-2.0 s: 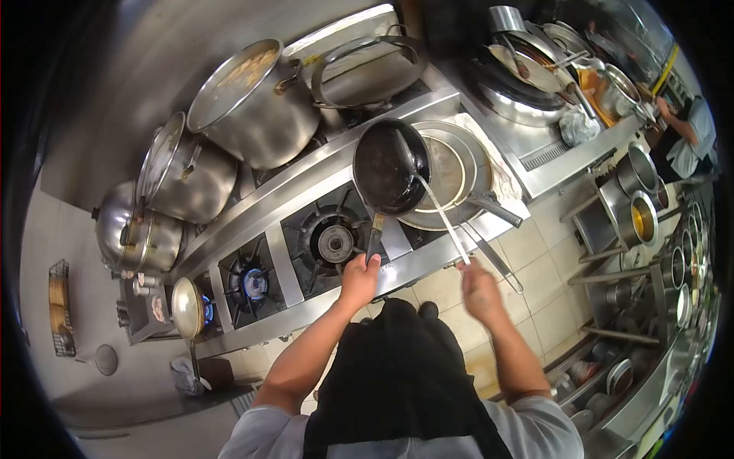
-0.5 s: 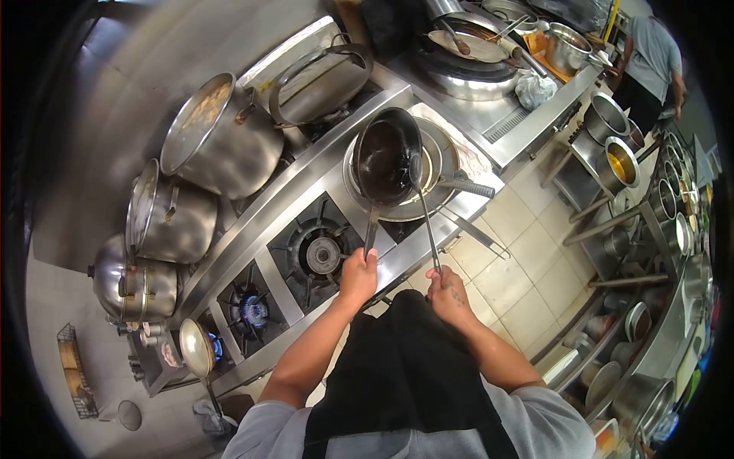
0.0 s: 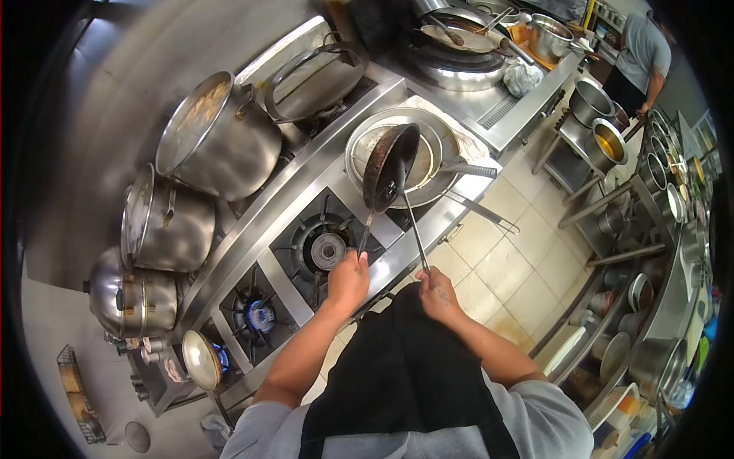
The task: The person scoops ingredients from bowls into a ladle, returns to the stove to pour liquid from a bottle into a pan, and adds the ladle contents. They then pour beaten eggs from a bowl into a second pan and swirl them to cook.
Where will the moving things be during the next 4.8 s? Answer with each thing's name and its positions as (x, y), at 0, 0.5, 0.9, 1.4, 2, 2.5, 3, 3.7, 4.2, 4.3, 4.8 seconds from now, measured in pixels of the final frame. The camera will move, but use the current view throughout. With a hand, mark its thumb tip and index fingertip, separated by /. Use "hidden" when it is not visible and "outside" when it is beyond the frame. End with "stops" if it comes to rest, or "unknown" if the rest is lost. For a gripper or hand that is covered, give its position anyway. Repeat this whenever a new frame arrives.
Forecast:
black frying pan: (391, 168) (388, 170) (381, 169) (294, 231) (246, 323) (243, 319) (242, 295) (332, 162) (364, 159) (367, 157) (380, 154)
long metal cooking spoon: (412, 220) (418, 222) (429, 226) (407, 174) (382, 201) (382, 201) (384, 188) (357, 217) (390, 216) (381, 222) (390, 223)
left hand: (364, 252)/(358, 260) (353, 252)/(347, 259) (350, 251)/(343, 259) (315, 304)/(322, 315) (272, 365)/(279, 370) (265, 365)/(272, 370) (258, 357)/(265, 367) (328, 247)/(326, 261) (348, 245)/(344, 256) stops
right hand: (426, 275)/(422, 276) (423, 274)/(421, 275) (432, 279)/(430, 281) (427, 215)/(435, 207) (382, 245)/(384, 223) (329, 344)/(330, 331) (400, 214)/(409, 202) (372, 276)/(365, 268) (395, 273)/(390, 261) (390, 274)/(384, 264) (399, 272)/(394, 260)

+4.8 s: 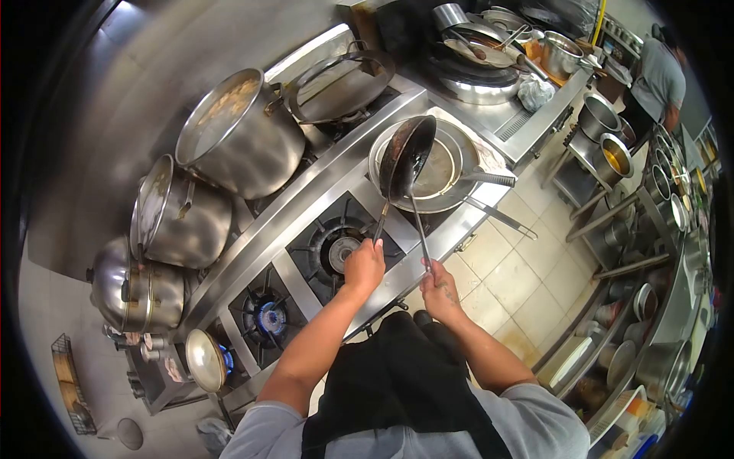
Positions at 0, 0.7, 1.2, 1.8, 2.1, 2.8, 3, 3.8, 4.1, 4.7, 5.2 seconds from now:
black frying pan: (407, 158) (320, 240) (261, 320) stops
long metal cooking spoon: (419, 224) (433, 193) (434, 198) (434, 198) (434, 198) (434, 198) (434, 198) hidden hidden hidden hidden
left hand: (380, 239)/(372, 249) (315, 316)/(319, 328) (276, 369)/(283, 376) (276, 365)/(285, 372) (270, 367)/(284, 372) (274, 439)/(274, 440) (224, 436)/(220, 438) (229, 415)/(233, 421) (229, 415)/(234, 419) (225, 420)/(232, 422) (189, 423)/(189, 423)
right hand: (428, 271)/(422, 259) (447, 230)/(453, 213) (385, 303)/(390, 285) (376, 403)/(383, 390) (391, 420)/(399, 409) (400, 435)/(407, 424) (388, 439)/(396, 428) (294, 451)/(297, 442) (279, 453)/(283, 444) (263, 457)/(269, 448) (124, 292)/(119, 281)

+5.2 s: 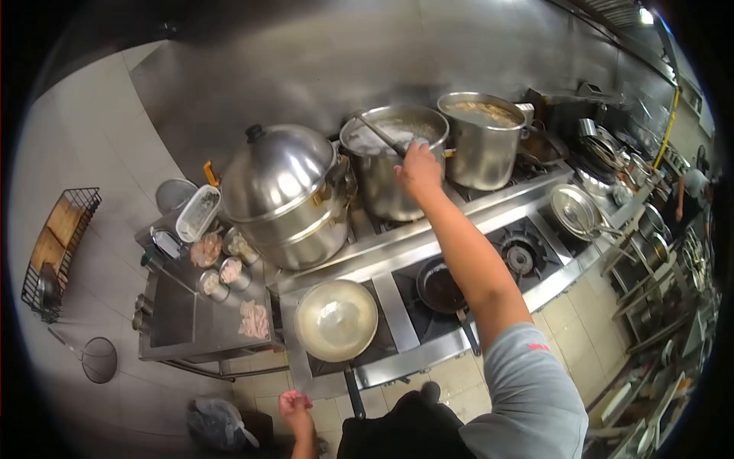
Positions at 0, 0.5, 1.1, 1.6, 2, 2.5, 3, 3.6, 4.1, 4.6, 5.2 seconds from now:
long steel ladle: (381, 134) (374, 102) (547, 333) (544, 411) (531, 418) (541, 401) (570, 393) (606, 408) (616, 396) (622, 411) (614, 438)
left hand: (298, 391)/(295, 391) (308, 407)/(309, 409) (500, 452)/(512, 431) (542, 448)/(539, 447) (541, 440)/(533, 444) (547, 423)/(539, 424) (586, 411)/(580, 412) (627, 444)/(620, 442) (639, 441)/(632, 434) unknown
right hand: (401, 160)/(411, 146) (386, 125)/(387, 131) outside/(495, 453) outside outside/(608, 457) (594, 455)/(602, 447) unknown

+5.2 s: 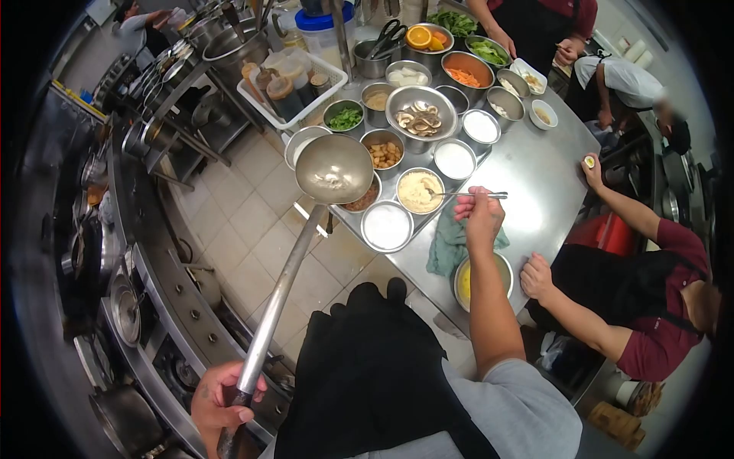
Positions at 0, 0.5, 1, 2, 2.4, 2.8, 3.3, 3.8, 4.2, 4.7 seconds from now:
long steel ladle: (289, 271) (345, 265) (358, 263) (387, 251) (357, 257) (359, 268) (333, 282) (251, 297) (239, 304) (282, 300)
small metal spoon: (461, 194) (467, 173) (494, 160) (509, 150) (490, 163) (497, 161) (487, 179) (455, 196) (456, 199) (401, 175)
left hand: (246, 415)/(261, 380) (289, 402)/(300, 371) (302, 394)/(315, 362) (322, 380)/(337, 350) (307, 391)/(319, 359) (310, 393)/(324, 361) (276, 405)/(291, 374) (221, 407)/(237, 380) (211, 405)/(226, 380) (243, 405)/(259, 380)
right hand: (482, 185)/(470, 187) (501, 167)/(485, 166) (503, 154)/(493, 156) (528, 146)/(515, 147) (508, 155)/(494, 159) (521, 155)/(509, 156) (512, 169)/(497, 172) (473, 183)/(461, 186) (482, 191)/(471, 192) (435, 161)/(419, 163)

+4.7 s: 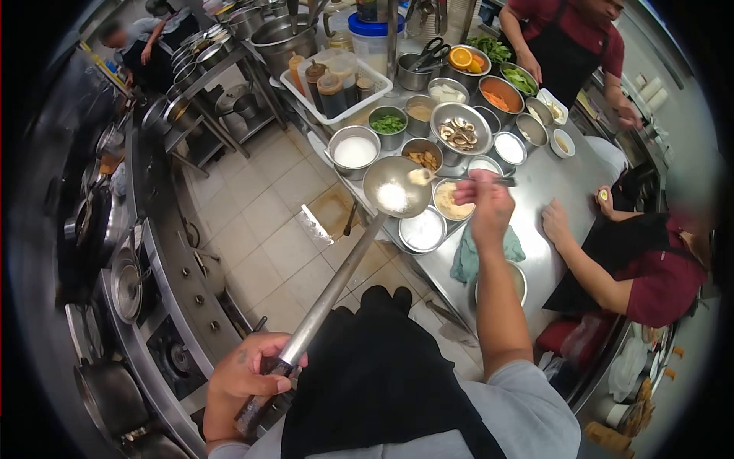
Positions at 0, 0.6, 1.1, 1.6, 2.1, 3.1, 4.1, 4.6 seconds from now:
long steel ladle: (342, 278) (230, 279) (185, 264) (212, 238) (256, 219) (332, 212) (223, 218) (147, 269)
small metal spoon: (456, 178) (473, 170) (486, 164) (475, 215) (487, 214) (507, 184) (513, 172) hidden
left hand: (287, 386)/(302, 361) (224, 374)/(231, 357) (171, 330)/(179, 320) (157, 316)/(175, 308) (175, 307)/(197, 291) (226, 303)/(249, 290) (152, 309)/(179, 298) (151, 336)/(156, 325)
right hand: (484, 170)/(469, 171) (413, 149)/(414, 160) (502, 148)/(493, 155) (500, 208)/(489, 209) (517, 217)/(506, 215) (528, 182)/(518, 183) (520, 159)/(512, 165) (308, 73)/(329, 54)

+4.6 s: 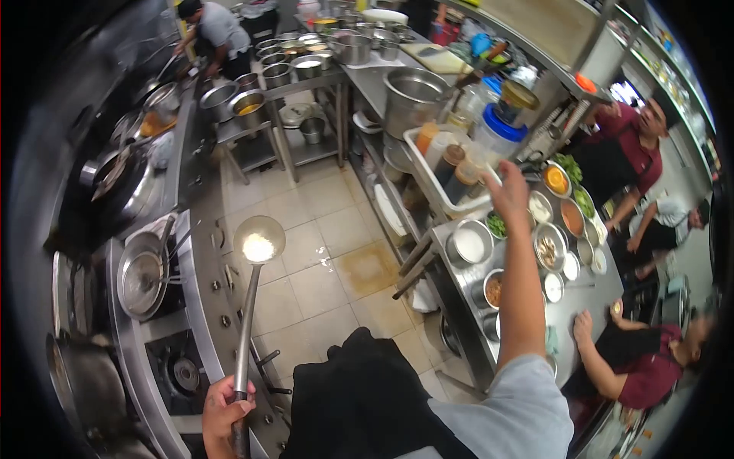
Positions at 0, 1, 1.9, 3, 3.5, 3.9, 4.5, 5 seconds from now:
long steel ladle: (248, 316) outside hidden outside outside outside outside outside
squeeze bottle of dark sauce: (462, 181) (476, 103) outside outside outside stops
left hand: (250, 404)/(251, 386) outside outside outside outside outside outside outside
right hand: (486, 172)/(503, 161) (477, 86)/(488, 60) outside outside outside outside outside outside

